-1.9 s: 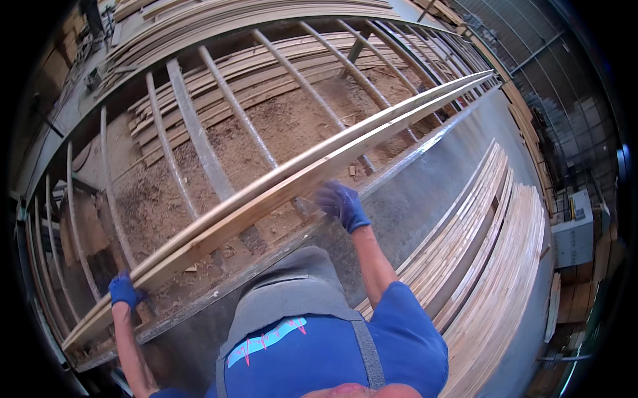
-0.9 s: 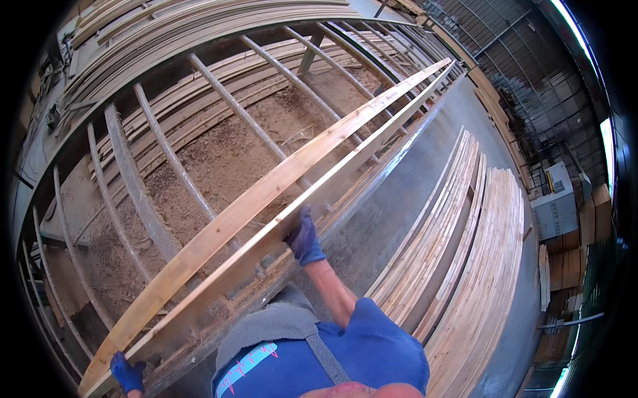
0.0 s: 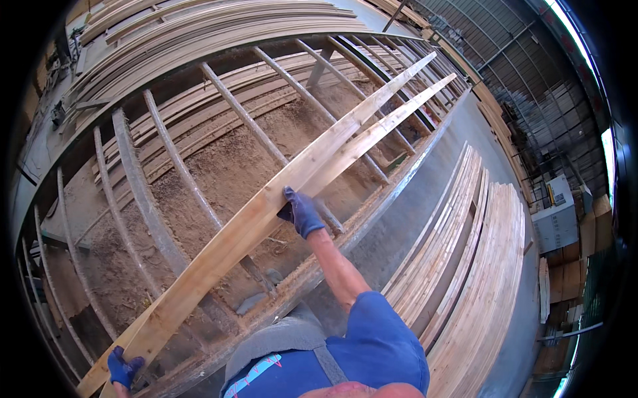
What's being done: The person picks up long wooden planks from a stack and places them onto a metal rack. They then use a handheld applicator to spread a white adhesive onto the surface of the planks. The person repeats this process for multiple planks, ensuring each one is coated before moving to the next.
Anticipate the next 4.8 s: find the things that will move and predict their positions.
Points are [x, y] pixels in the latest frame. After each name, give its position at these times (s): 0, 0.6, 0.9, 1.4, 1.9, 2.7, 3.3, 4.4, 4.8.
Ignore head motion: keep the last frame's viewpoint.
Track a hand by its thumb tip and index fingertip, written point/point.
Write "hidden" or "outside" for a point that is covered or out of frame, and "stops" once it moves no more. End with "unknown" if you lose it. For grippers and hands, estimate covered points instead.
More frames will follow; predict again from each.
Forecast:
long wooden plank: [274, 195] [190, 139] stops
long wooden plank: [314, 185] [314, 185] [222, 258] [203, 316] [235, 351] outside stops
left hand: [142, 361]/[130, 353] [123, 291]/[115, 273] [170, 318]/[152, 300] [169, 353]/[159, 352] [183, 353]/[172, 353] [227, 395]/[219, 390] outside outside outside
right hand: [288, 187]/[283, 192] [220, 181]/[220, 183] [251, 246]/[244, 225] [258, 262]/[266, 245] [300, 279]/[302, 266] outside/[208, 393] outside outside outside

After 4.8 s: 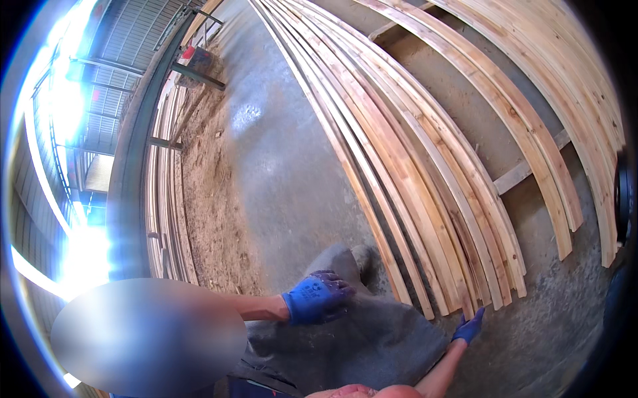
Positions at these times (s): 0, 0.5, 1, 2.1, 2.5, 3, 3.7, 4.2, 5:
bundle of narrow wooden planks: [344, 85] [351, 99] [299, 118] [335, 91] [312, 151] [303, 155] [266, 89] [196, 109] [169, 198]
left hand: [343, 311]/[353, 294] [346, 317]/[353, 302] [368, 264]/[380, 276] [404, 278]/[409, 282] [371, 282]/[378, 289] [367, 282]/[381, 297] [315, 312]/[342, 310] [191, 334]/[236, 342] outside
right hand: [481, 309]/[481, 306] [456, 354]/[463, 352] [501, 324]/[491, 320] [438, 382]/[445, 387] [432, 338]/[426, 342] [409, 326]/[408, 329] outside outside [192, 348]/[210, 352]

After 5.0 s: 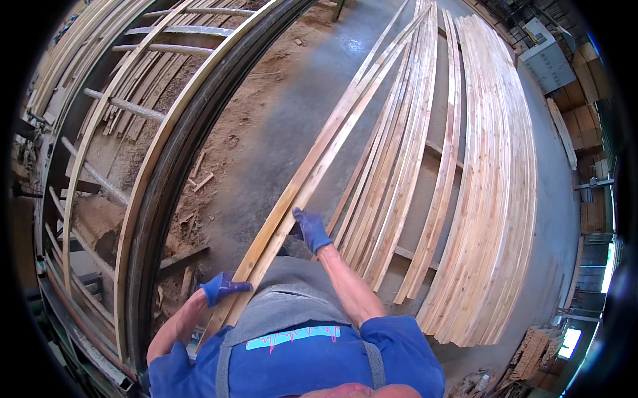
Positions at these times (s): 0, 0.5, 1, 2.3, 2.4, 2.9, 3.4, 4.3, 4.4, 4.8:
bundle of narrow wooden planks: [341, 119] [329, 111] [332, 108] [371, 51] [367, 53] [377, 44] [378, 56] [385, 22] [382, 22] [379, 22]
left hand: [251, 286]/[248, 285] [227, 276]/[227, 273] [215, 292]/[212, 283] [292, 129]/[290, 146] [294, 130]/[291, 145] [291, 119]/[287, 129] [266, 171]/[264, 180] [349, 30]/[340, 39] [372, 30]/[364, 38] [374, 34]/[362, 40]
right hand: [296, 209]/[294, 215] [288, 207]/[289, 217] [281, 193]/[270, 200] [349, 72]/[345, 83] [348, 77]/[345, 86] [370, 60]/[357, 65] [373, 52]/[365, 66] [367, 33]/[360, 42] [365, 33]/[358, 39] [376, 42]/[371, 50]

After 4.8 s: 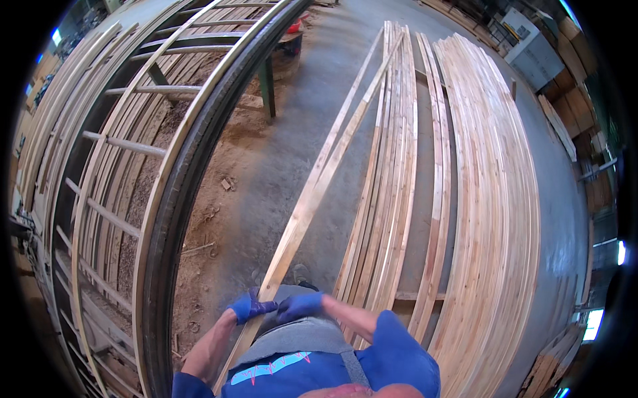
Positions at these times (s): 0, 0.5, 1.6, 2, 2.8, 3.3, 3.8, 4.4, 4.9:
bundle of narrow wooden planks: [297, 224] [281, 211] [189, 158] [119, 179] [144, 172] [130, 165] [134, 167] stops
left hand: [275, 308]/[266, 298] [222, 363]/[197, 341] [160, 363]/[132, 347] [131, 366]/[105, 349] [123, 344]/[105, 334] [116, 310]/[105, 302] [100, 292]/[101, 297] [114, 298]/[118, 300] [106, 287]/[106, 290]
right hand: [280, 317]/[281, 315] [313, 181]/[297, 181] [195, 134]/[177, 143] [122, 162]/[118, 170] [103, 215]/[112, 228] [133, 175]/[143, 184] [139, 168]/[148, 180] stops

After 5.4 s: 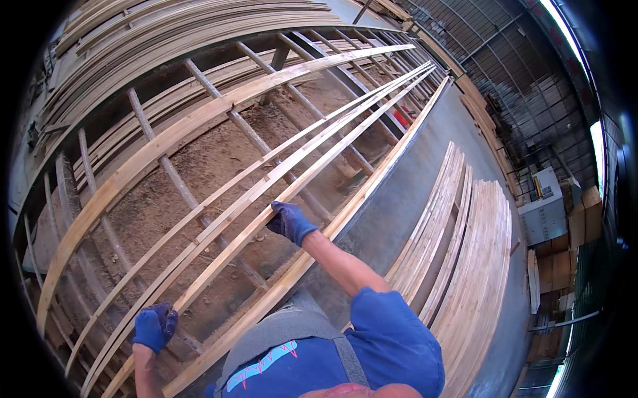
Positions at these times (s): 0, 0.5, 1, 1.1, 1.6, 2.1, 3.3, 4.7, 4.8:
bundle of narrow wooden planks: [257, 191] [255, 192] [261, 187] [262, 184] [272, 186] [193, 249] [160, 279] [118, 292] [115, 303]
left hand: [171, 315]/[166, 308] [168, 320]/[160, 318] [165, 316]/[155, 305] [160, 312]/[150, 299] [155, 306]/[147, 293] [169, 299]/[164, 299] [155, 316]/[148, 309] outside outside
right hand: [274, 203]/[270, 208] [273, 219]/[275, 228] [279, 167]/[278, 176] [279, 165]/[278, 173] [295, 168]/[292, 170] [315, 172]/[313, 179] [226, 211]/[226, 206] [137, 268]/[122, 247] [104, 296]/[95, 278]

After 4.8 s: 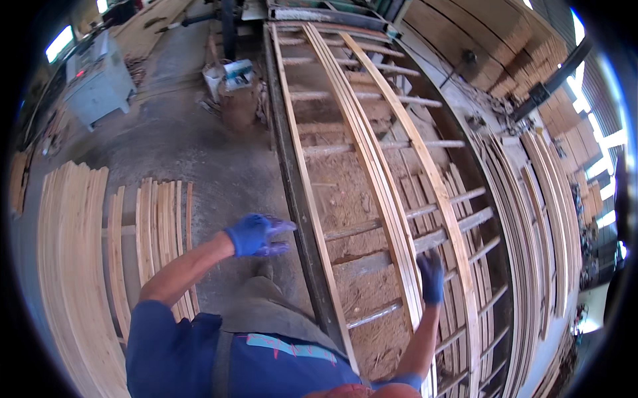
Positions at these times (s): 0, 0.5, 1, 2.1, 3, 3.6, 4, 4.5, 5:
bundle of narrow wooden planks: [405, 264] [392, 229] [394, 238] [375, 141] stops
handheld glue applicator: [238, 74] [238, 74] [238, 74] [238, 74] [238, 74] [243, 81] [240, 41] [313, 35] [313, 28]
left hand: [286, 248]/[295, 227] [226, 201]/[225, 190] [231, 183]/[229, 180] [217, 138]/[216, 141] [196, 136]/[192, 143] [156, 135]/[157, 142] [172, 134]/[174, 140] [205, 136]/[206, 142] [210, 122]/[212, 128]
right hand: [420, 263]/[428, 254] [389, 189]/[382, 181] [390, 197]/[389, 198] [351, 110]/[362, 109] [338, 58]/[341, 58] [242, 91]/[246, 94] [239, 47]/[242, 51] [321, 50]/[321, 55] [317, 38]/[319, 43]

